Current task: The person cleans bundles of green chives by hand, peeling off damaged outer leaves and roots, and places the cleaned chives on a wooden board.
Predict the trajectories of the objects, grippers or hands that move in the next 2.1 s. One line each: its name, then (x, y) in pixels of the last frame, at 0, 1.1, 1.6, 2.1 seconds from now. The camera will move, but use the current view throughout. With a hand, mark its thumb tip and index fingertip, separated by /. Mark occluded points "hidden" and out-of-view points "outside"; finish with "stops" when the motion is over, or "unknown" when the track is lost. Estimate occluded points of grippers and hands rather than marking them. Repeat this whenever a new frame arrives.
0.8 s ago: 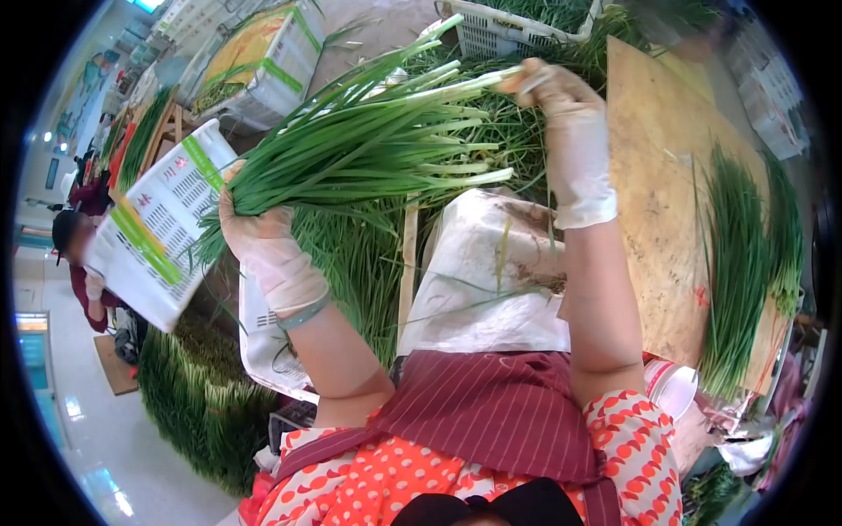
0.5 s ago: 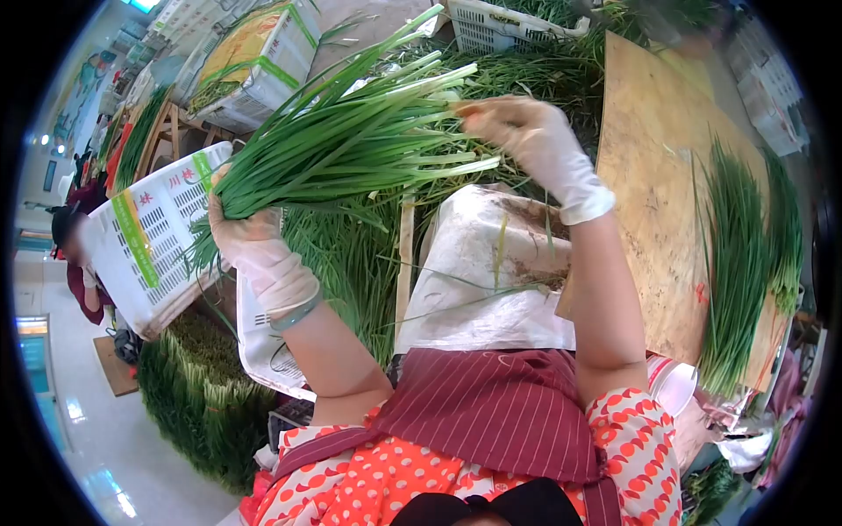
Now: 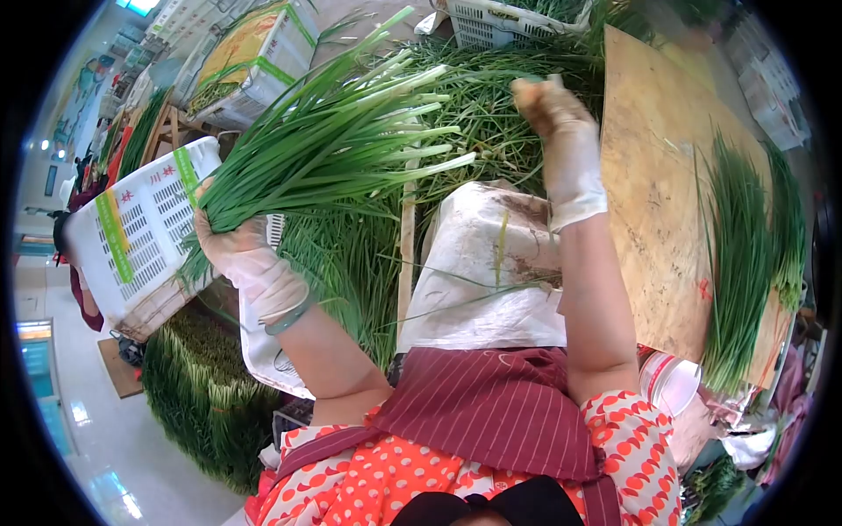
bunch of green chives: (316, 145) (312, 130) outside (642, 174)
left hand: (199, 210)/(199, 187) (201, 177)/(201, 159) outside (557, 88)/(565, 83)
right hand: (543, 85)/(523, 87) (501, 106)/(493, 104) (614, 170)/(625, 150) (780, 298)/(790, 281)

